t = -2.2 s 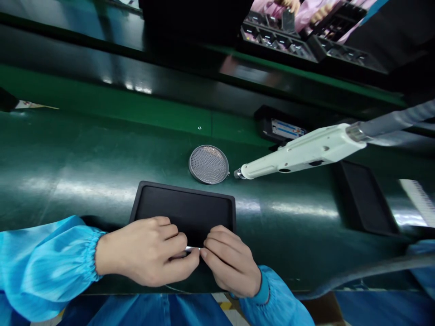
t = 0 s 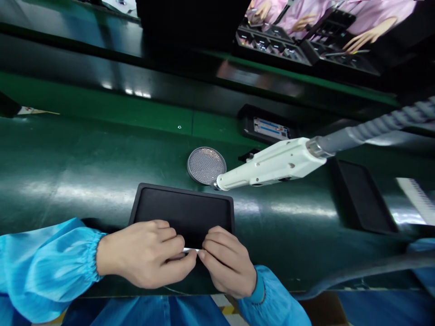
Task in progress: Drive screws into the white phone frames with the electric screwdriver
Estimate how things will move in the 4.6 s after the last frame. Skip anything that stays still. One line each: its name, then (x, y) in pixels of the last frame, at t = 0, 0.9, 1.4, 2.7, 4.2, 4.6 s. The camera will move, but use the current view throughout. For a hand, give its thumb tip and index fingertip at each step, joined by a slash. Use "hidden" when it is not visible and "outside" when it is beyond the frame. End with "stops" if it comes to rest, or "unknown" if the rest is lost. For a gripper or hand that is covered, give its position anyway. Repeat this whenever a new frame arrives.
white phone frame: (189, 250) (189, 249) (188, 250) (179, 264) (168, 139) (148, 83)
black tray: (184, 217) (184, 217) (184, 217) (184, 217) (166, 147) (150, 99)
white electric screwdriver: (273, 165) (273, 165) (273, 165) (273, 165) (351, 138) (349, 134)
left hand: (182, 257)/(193, 254) (182, 257)/(192, 254) (182, 257)/(190, 254) (178, 245)/(180, 251) (153, 129)/(150, 123) (172, 100)/(168, 91)
right hand: (201, 253)/(199, 259) (203, 255)/(199, 260) (202, 254)/(200, 261) (200, 252)/(193, 250) (351, 113)/(362, 107) (341, 120)/(348, 117)

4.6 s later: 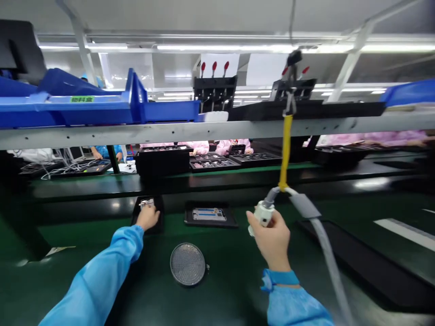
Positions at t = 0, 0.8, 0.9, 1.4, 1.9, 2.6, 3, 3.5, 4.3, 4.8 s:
white phone frame: (147, 204) (139, 208) stops
black tray: (148, 215) (138, 215) stops
white phone frame: (209, 215) (191, 227) (187, 260) outside outside outside outside outside outside outside
black tray: (210, 216) (194, 229) (193, 263) outside stops
white electric screwdriver: (262, 217) (281, 211) (283, 213) (248, 221) (195, 233) (191, 236) (189, 235) (199, 236) (178, 281) (177, 284)
left hand: (161, 214)/(158, 208) (160, 256)/(163, 253) (140, 303)/(147, 296) outside outside outside outside outside outside outside
right hand: (247, 211)/(256, 206) (264, 209)/(271, 209) (266, 209)/(272, 210) (242, 218)/(245, 216) (195, 242)/(200, 234) (193, 244)/(198, 237) (193, 242)/(198, 235) (211, 239)/(208, 231) (188, 299)/(184, 279) (186, 304)/(183, 283)

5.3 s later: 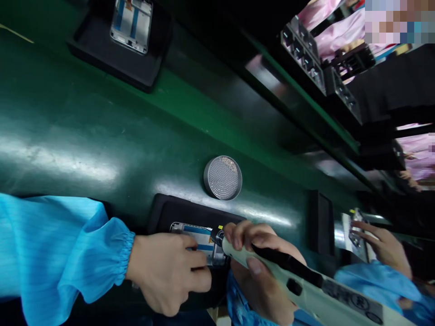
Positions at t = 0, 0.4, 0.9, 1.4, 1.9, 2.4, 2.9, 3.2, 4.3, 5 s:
white phone frame: (198, 244) (201, 247) (222, 270) (220, 272) (218, 265) (216, 265) (218, 268) (218, 265) (227, 273) (228, 277)
white electric screwdriver: (313, 294) (325, 297) outside outside outside outside outside outside outside outside
left hand: (192, 286)/(198, 280) (199, 267)/(198, 239) (201, 278)/(217, 266) (203, 290)/(217, 269) (202, 284)/(215, 264) (201, 276)/(222, 264) (206, 277)/(227, 264) (208, 273)/(231, 262) (220, 290)/(229, 272) (218, 295)/(223, 277)
right hand: (247, 254)/(256, 245) (250, 253)/(258, 241) outside outside outside/(434, 206) outside/(430, 201) (409, 194)/(424, 202) (404, 196)/(417, 201) (382, 191)/(404, 194) (376, 191)/(404, 198)

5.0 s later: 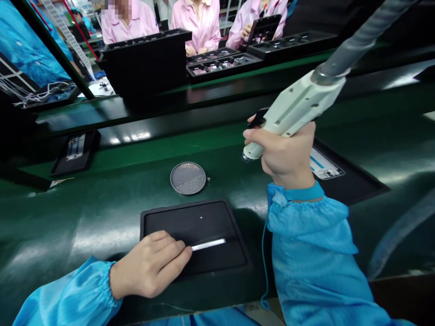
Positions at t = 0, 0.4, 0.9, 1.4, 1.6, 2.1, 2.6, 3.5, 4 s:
white phone frame: (192, 249) (192, 249) (192, 252) (188, 250) (188, 257) (190, 262) stops
white electric screwdriver: (291, 112) (291, 111) (288, 112) (255, 129) (217, 160) stops
left hand: (179, 262)/(193, 253) (179, 263)/(193, 254) (181, 264)/(194, 255) (173, 260)/(190, 249) (177, 266)/(191, 256) (181, 272)/(194, 263) (182, 269)/(194, 264) stops
right hand: (244, 131)/(254, 125) (243, 128)/(253, 124) (242, 128)/(250, 124) (235, 137)/(252, 125) (233, 206)/(241, 190) (209, 266)/(200, 266) stops

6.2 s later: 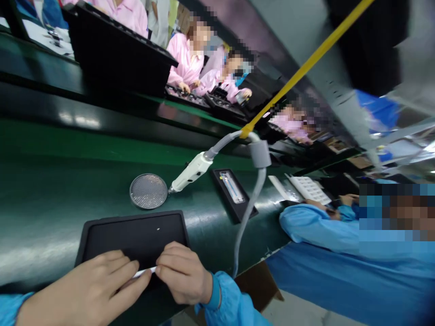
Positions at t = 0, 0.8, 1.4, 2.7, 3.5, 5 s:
white phone frame: (143, 273) (146, 273) (147, 273) (150, 282) stops
right hand: (166, 278)/(154, 275) (164, 276)/(154, 277) (164, 276)/(155, 273) (158, 280)/(141, 280) stops

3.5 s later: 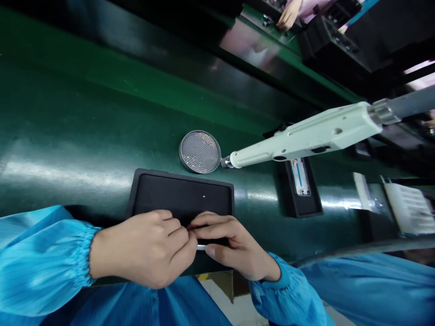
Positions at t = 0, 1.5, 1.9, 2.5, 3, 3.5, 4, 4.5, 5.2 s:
left hand: (187, 248)/(194, 238) (187, 249)/(193, 240) (188, 249)/(193, 240) (186, 249)/(193, 239) (185, 248)/(192, 238) (187, 246)/(191, 237) (187, 246)/(191, 237) (187, 247)/(191, 238) (186, 250)/(204, 240)
right hand: (202, 246)/(186, 239) (205, 249)/(187, 242) (205, 248)/(187, 243) (205, 247)/(186, 239) (201, 246)/(185, 238) (202, 246)/(185, 237) (202, 246)/(187, 238) (202, 245)/(188, 239) (228, 245)/(206, 220)

